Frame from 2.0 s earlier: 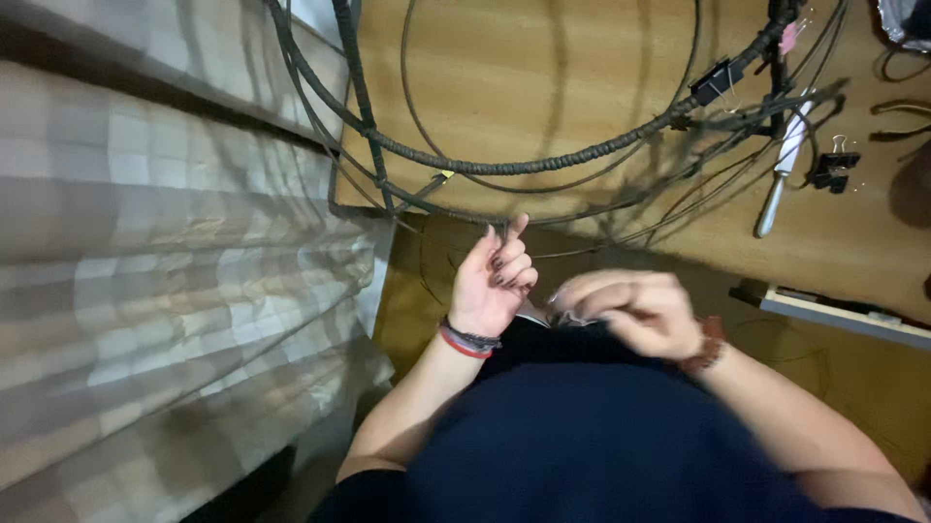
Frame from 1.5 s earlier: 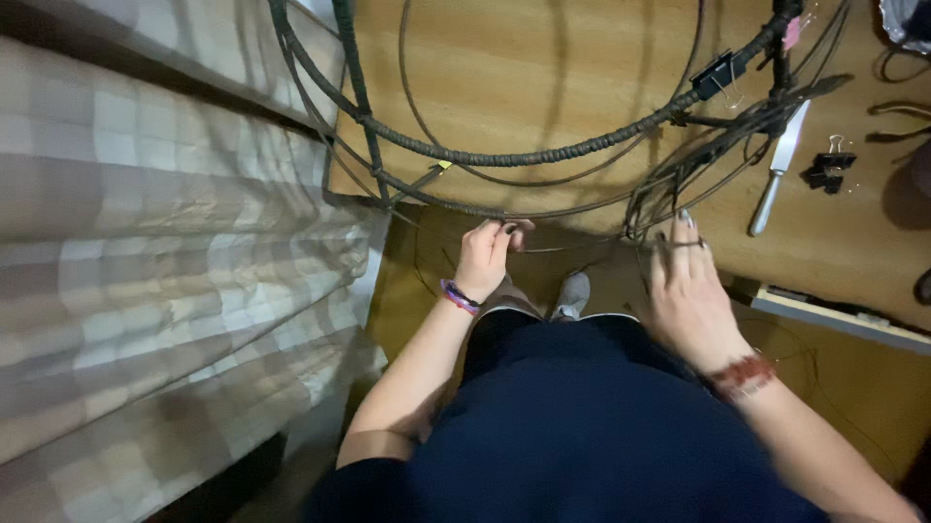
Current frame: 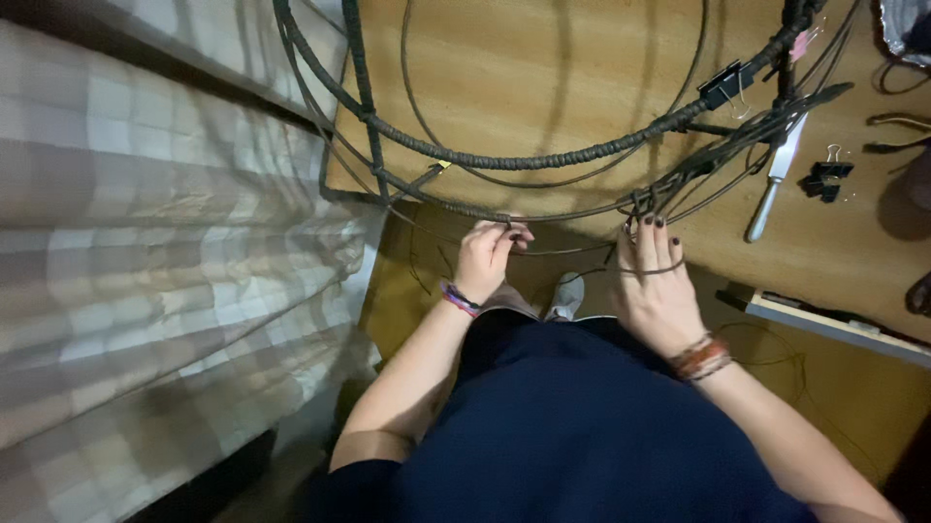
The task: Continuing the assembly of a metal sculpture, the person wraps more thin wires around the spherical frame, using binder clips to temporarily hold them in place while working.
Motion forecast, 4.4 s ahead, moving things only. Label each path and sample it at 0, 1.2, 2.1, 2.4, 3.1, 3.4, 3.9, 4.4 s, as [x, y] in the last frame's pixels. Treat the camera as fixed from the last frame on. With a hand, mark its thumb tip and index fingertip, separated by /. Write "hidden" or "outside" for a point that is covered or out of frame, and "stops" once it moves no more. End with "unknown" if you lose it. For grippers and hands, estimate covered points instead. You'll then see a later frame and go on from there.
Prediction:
long dark brown wrapping cord: [684, 182] [667, 177] [685, 166] [687, 163] [687, 163] [691, 161] [679, 159] [699, 158]
left hand: [516, 227]/[528, 231] [493, 233]/[513, 225] [543, 137]/[534, 135] [516, 183]/[538, 176] [521, 226]/[529, 232] [538, 169]/[548, 171] [501, 208]/[508, 199] [524, 220]/[522, 215]
right hand: [610, 287]/[618, 245] [534, 292]/[503, 292] [514, 197]/[527, 207] [525, 228]/[518, 226] [605, 268]/[595, 253] [526, 203]/[538, 211] [525, 241]/[511, 233] [600, 233]/[592, 229]

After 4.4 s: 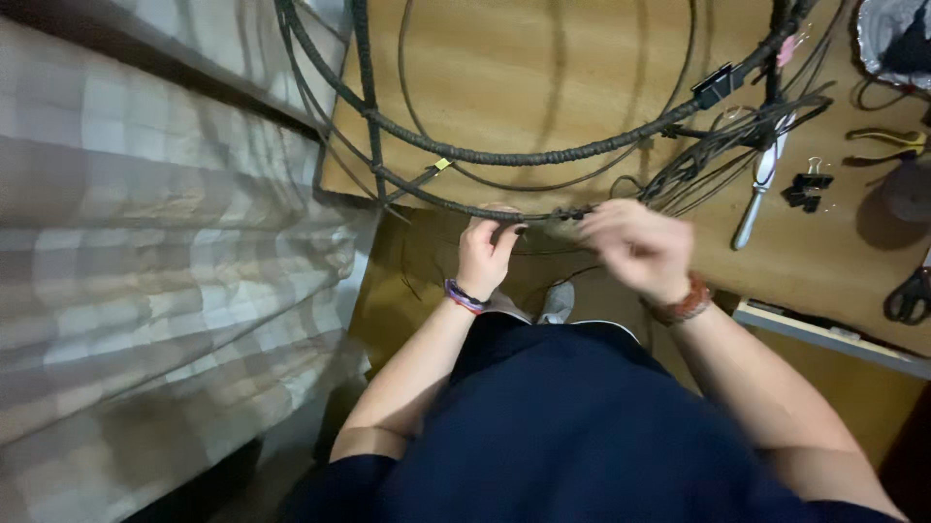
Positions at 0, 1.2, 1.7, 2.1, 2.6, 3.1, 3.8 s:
black binder clip: [716, 86] [508, 211] [512, 219] stops
long dark brown wrapping cord: [691, 167] [693, 162] [695, 166] [718, 170] [702, 173] [725, 175] [725, 159]
left hand: [521, 227]/[519, 221] [511, 232]/[515, 230] [509, 236]/[509, 233] [608, 207]/[632, 189] [660, 155]/[678, 117] [714, 245]/[689, 219] [720, 140]/[721, 103]
right hand: [598, 238]/[590, 234] [526, 215]/[529, 199] [593, 230]/[586, 203] [786, 147]/[815, 99] [733, 257]/[732, 238] [660, 330]/[657, 299] [750, 149]/[738, 137]

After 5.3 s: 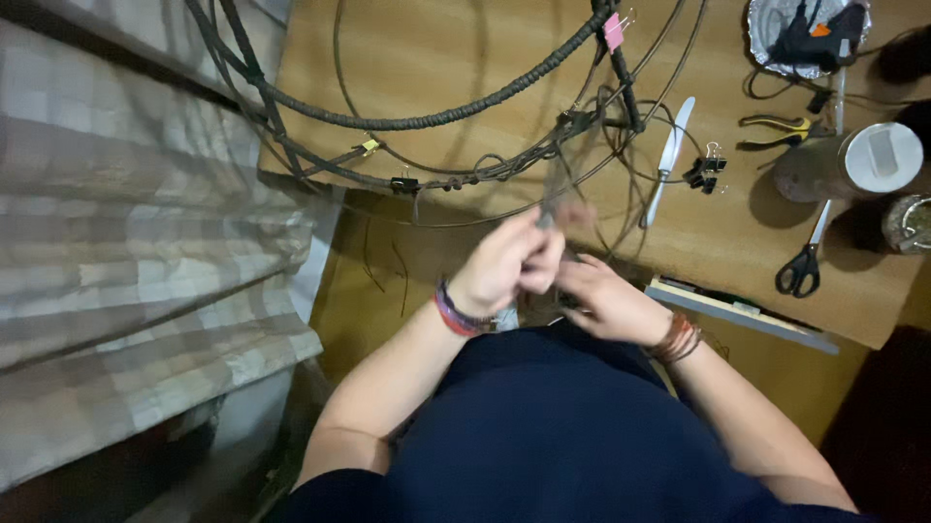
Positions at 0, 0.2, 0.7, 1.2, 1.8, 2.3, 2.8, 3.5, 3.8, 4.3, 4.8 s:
long dark brown wrapping cord: [575, 182] [585, 176] [583, 174] [568, 175] [569, 183] [568, 182] [562, 184] [560, 178] [547, 181] [580, 145] [585, 136]
left hand: [554, 233]/[556, 242] [548, 310]/[541, 311] [539, 307]/[546, 305] [521, 277]/[539, 285] [516, 295]/[540, 278] [506, 297]/[518, 298] [508, 302]/[505, 307] [479, 274]/[500, 264] [495, 254]/[519, 235] [576, 199]/[566, 160] [573, 173]/[569, 176]
right hand: [570, 305]/[564, 292] [612, 260]/[576, 234] [590, 252]/[559, 250] [640, 221]/[559, 217] [601, 235]/[543, 215] [576, 234]/[532, 226] [551, 267]/[523, 264] [526, 281]/[511, 288] [514, 285]/[519, 300] [604, 188]/[596, 175] [635, 128]/[670, 68]

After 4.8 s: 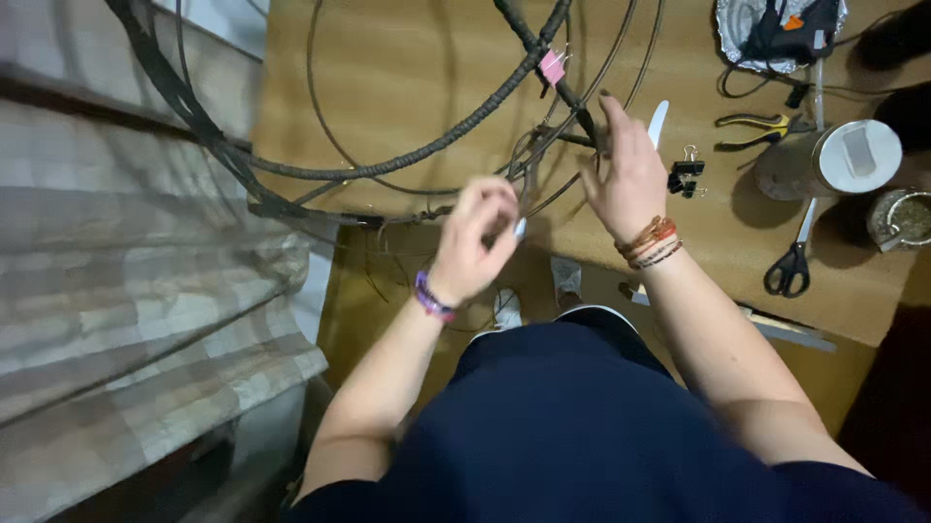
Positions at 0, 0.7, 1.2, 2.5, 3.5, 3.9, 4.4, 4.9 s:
long dark brown wrapping cord: [527, 174] [505, 214] [507, 211] [493, 218] [500, 214] [505, 218] [488, 222] [488, 230]
left hand: [517, 213]/[516, 214] [508, 311]/[509, 308] [509, 283]/[517, 272] [488, 271]/[518, 231] [495, 219]/[495, 209] [516, 272]/[518, 265] [490, 292]/[493, 296] [484, 331]/[487, 330]
right hand: [584, 155]/[608, 98] [591, 151]/[594, 130] [601, 145]/[603, 130] [509, 305]/[497, 296] [550, 240]/[536, 244] [570, 210]/[521, 229] [518, 285]/[495, 282] [505, 270]/[464, 262]

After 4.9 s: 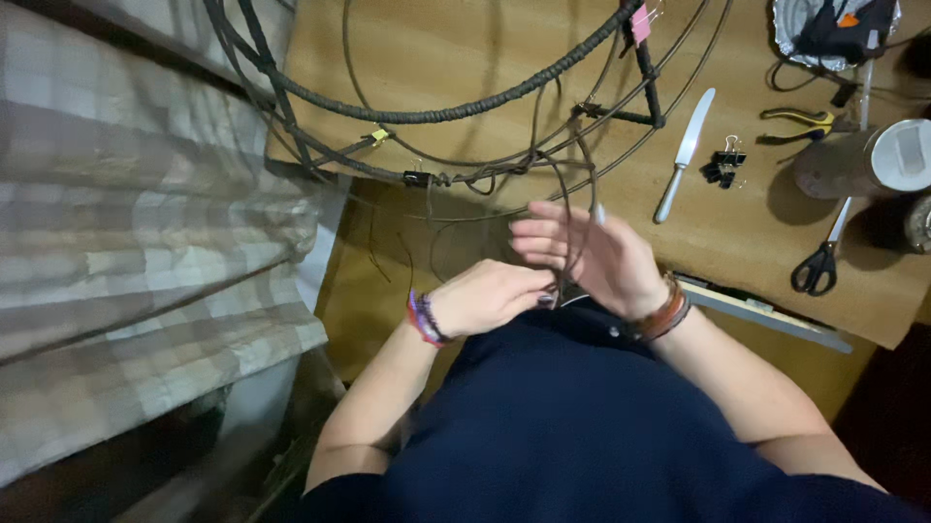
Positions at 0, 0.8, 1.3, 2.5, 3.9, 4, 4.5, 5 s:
long dark brown wrapping cord: [556, 189] [546, 194] [542, 191] [540, 200] [510, 200] [502, 191] [509, 192] [536, 158]
left hand: [542, 294]/[544, 293] [543, 306]/[548, 308] [545, 302]/[542, 307] [521, 277]/[536, 287] [511, 276]/[522, 261] [491, 243]/[521, 206] [493, 249]/[508, 232] [540, 174]/[540, 163]
right hand: [575, 229]/[528, 220] [603, 238]/[528, 238] [568, 219]/[532, 227] [559, 305]/[529, 271] [524, 281]/[522, 288] [517, 310]/[524, 318] [520, 301]/[516, 301] [520, 303]/[513, 266]

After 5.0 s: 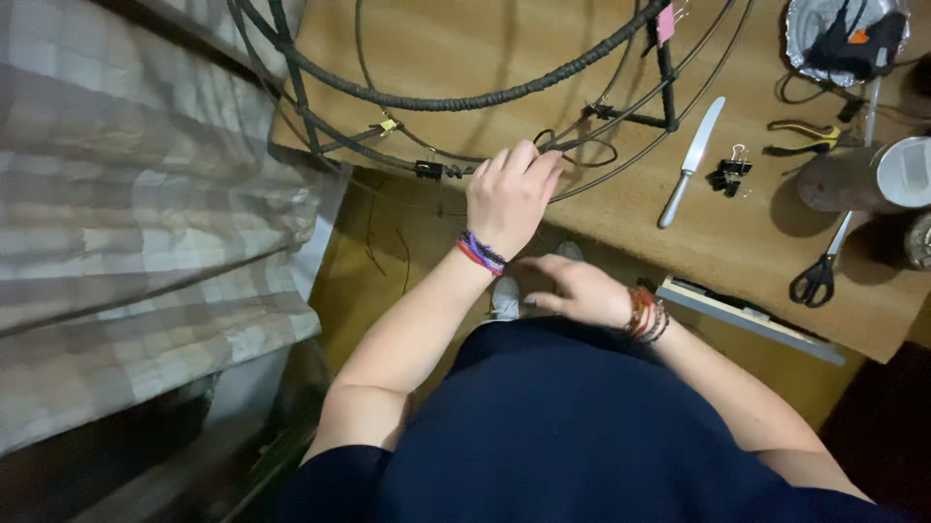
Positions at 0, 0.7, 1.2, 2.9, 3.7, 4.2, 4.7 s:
long dark brown wrapping cord: [553, 153] [530, 182] [527, 180] [530, 189] [536, 193] [544, 196] [514, 173]
left hand: [555, 169]/[557, 158] [537, 235]/[536, 230] [530, 263]/[527, 264] [518, 231]/[534, 254] [514, 241]/[528, 221] [558, 169]/[560, 184] [537, 171]/[542, 189]
right hand: [527, 299]/[520, 262] [567, 161]/[544, 170] [598, 173]/[549, 178] [546, 289]/[539, 277] [546, 241]/[539, 254] [532, 250]/[539, 263] [560, 159]/[558, 161]

